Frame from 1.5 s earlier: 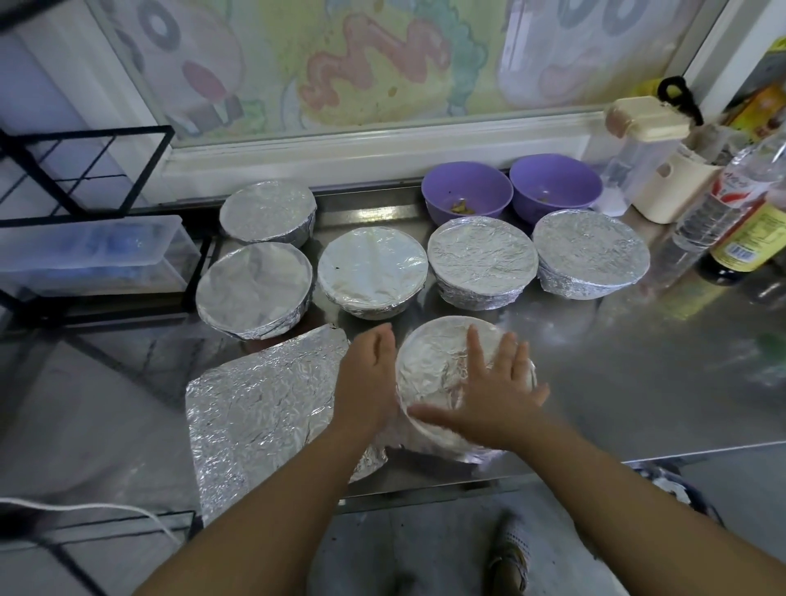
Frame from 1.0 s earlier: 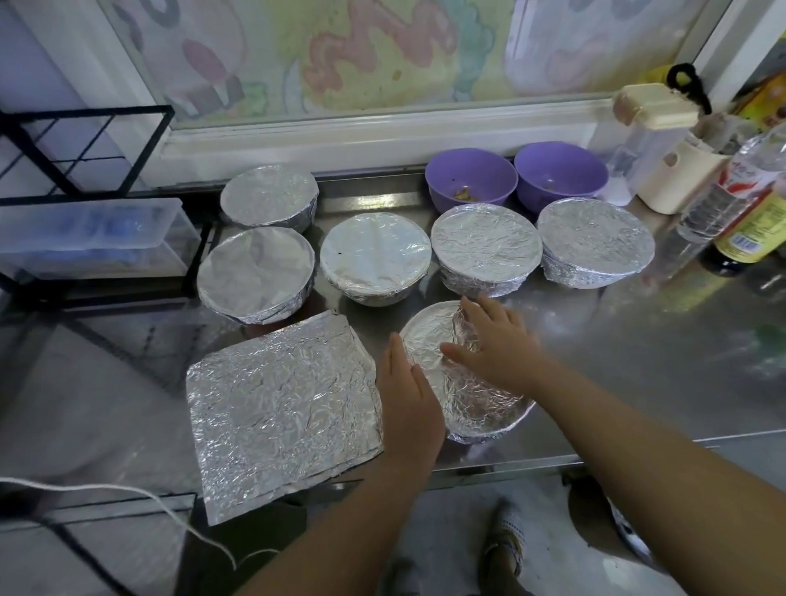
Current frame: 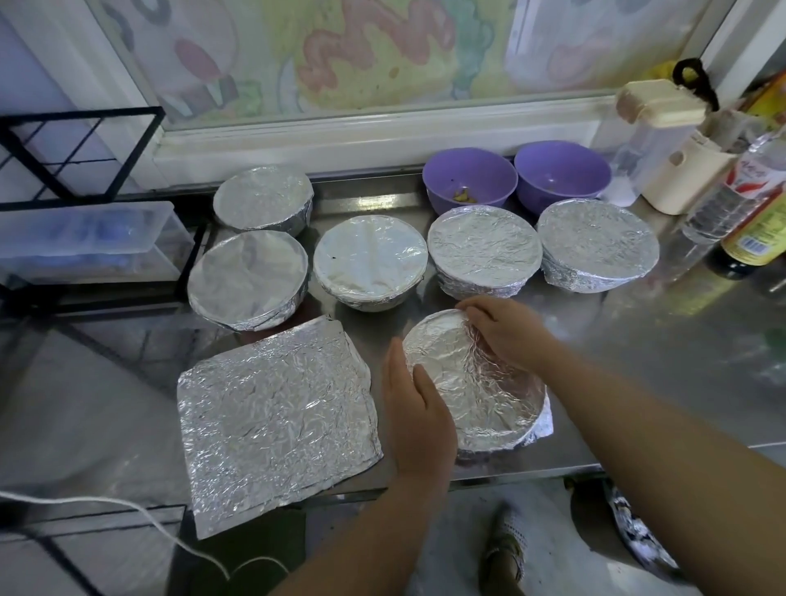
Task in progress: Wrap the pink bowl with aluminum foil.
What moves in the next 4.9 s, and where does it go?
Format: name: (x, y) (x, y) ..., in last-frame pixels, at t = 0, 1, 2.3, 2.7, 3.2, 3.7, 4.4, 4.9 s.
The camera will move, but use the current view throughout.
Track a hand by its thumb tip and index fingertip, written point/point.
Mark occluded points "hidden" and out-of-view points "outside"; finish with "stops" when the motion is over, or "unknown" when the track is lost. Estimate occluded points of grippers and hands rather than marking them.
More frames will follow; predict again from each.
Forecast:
left hand: (412, 368)/(395, 339) (407, 360)/(397, 331) (404, 392)/(411, 387) (421, 449)/(406, 397) (410, 410)/(408, 397) (415, 409)/(415, 402) (405, 367)/(423, 388) (407, 339)/(431, 376)
right hand: (468, 310)/(457, 310) (453, 327)/(448, 306) (413, 425)/(411, 314) stops

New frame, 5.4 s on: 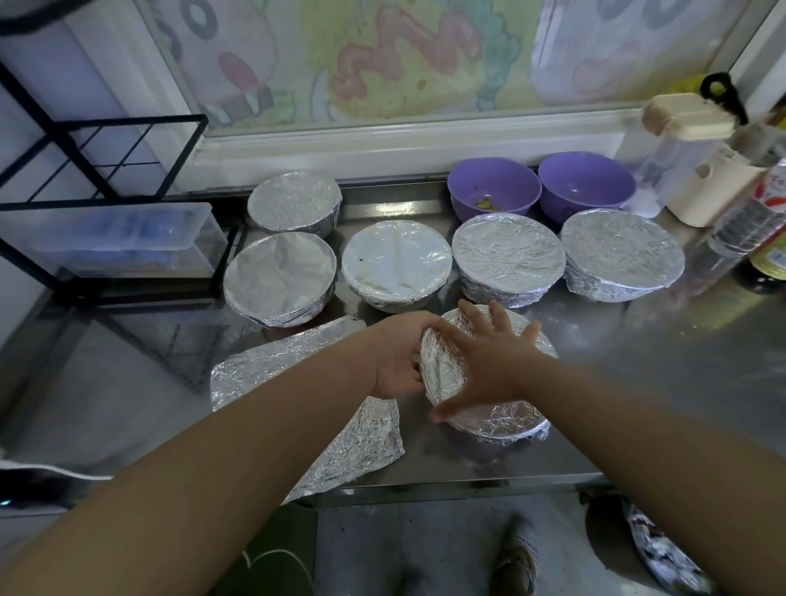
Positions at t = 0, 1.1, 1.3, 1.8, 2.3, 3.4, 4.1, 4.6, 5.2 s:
left hand: (450, 333)/(463, 358) (445, 293)/(455, 346) (448, 285)/(458, 348) (410, 359)/(415, 358) (426, 377)/(441, 367) (411, 391)/(416, 375) (421, 395)/(421, 386) (422, 394)/(413, 379) (440, 426)/(426, 399)
right hand: (433, 424)/(432, 317) (432, 423)/(432, 315) (433, 423)/(432, 313) (415, 379)/(463, 298) (442, 428)/(447, 311) (439, 417)/(433, 308) (442, 419)/(436, 310) (438, 416)/(436, 309) (433, 429)/(422, 326)

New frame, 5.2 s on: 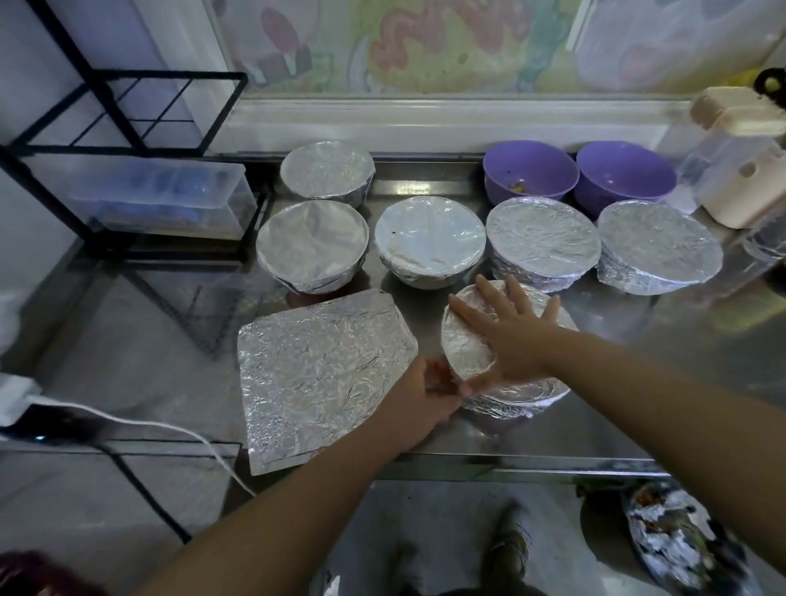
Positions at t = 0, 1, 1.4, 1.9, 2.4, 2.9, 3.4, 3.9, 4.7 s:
left hand: (465, 399)/(452, 373) (469, 391)/(462, 390) (464, 401)/(466, 385) (464, 399)/(467, 390) (469, 396)/(477, 399) (450, 339)/(462, 384) (459, 320)/(483, 363) (460, 307)/(483, 347) (459, 288)/(486, 331)

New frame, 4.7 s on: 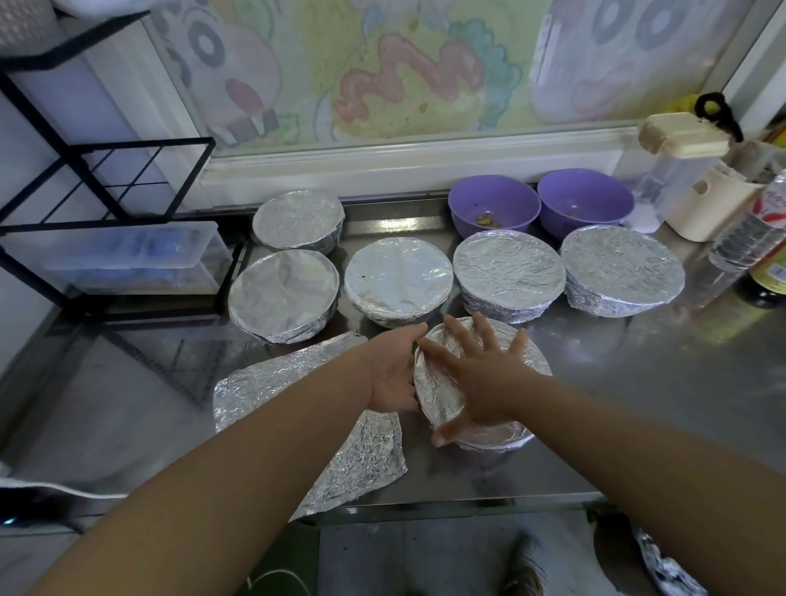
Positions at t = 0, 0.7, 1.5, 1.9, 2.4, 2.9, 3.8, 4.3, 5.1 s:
left hand: (427, 331)/(457, 372) (404, 360)/(414, 353) (436, 374)/(459, 391) (439, 354)/(455, 373) (410, 347)/(419, 340) (432, 423)/(442, 431) (438, 424)/(436, 415) (432, 431)/(434, 423) (419, 402)/(445, 405)
right hand: (434, 447)/(423, 338) (442, 403)/(468, 307) (455, 432)/(448, 321) (455, 432)/(448, 321) (432, 401)/(470, 310) (450, 436)/(439, 326) (447, 437)/(438, 326) (446, 440)/(436, 327) (441, 437)/(439, 325)

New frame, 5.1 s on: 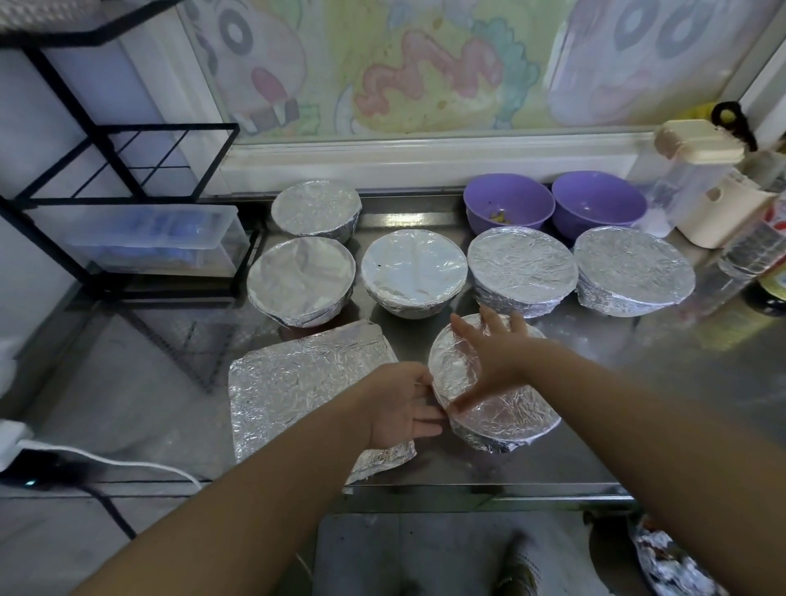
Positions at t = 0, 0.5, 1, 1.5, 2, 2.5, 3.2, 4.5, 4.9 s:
left hand: (432, 387)/(457, 391) (432, 366)/(447, 371) (414, 385)/(421, 375) (440, 420)/(446, 426) (448, 433)/(445, 418) (432, 412)/(417, 403) (433, 362)/(463, 387) (431, 303)/(439, 332) (420, 352)/(451, 365)
right hand: (452, 420)/(451, 316) (450, 420)/(453, 317) (450, 415)/(444, 312) (449, 426)/(440, 324) (447, 424)/(438, 323) (448, 425)/(439, 324) (447, 424)/(439, 322) (424, 393)/(467, 306) (442, 427)/(435, 323)

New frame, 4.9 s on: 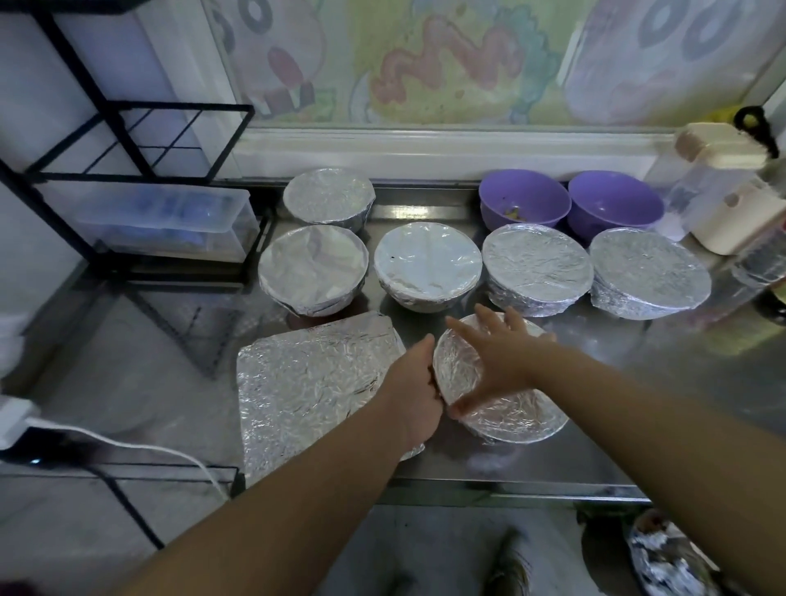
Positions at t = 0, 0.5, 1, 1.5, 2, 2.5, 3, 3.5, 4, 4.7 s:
left hand: (434, 346)/(465, 360) (438, 315)/(469, 355) (442, 311)/(470, 351) (442, 351)/(463, 368) (440, 342)/(481, 353) (428, 318)/(454, 329) (447, 394)/(464, 414) (426, 420)/(444, 410) (449, 437)/(431, 407) (448, 413)/(442, 406)
right hand: (453, 422)/(448, 318) (452, 424)/(447, 318) (446, 422)/(447, 316) (460, 420)/(457, 314) (457, 421)/(456, 317) (440, 384)/(483, 299) (447, 410)/(466, 311) stops

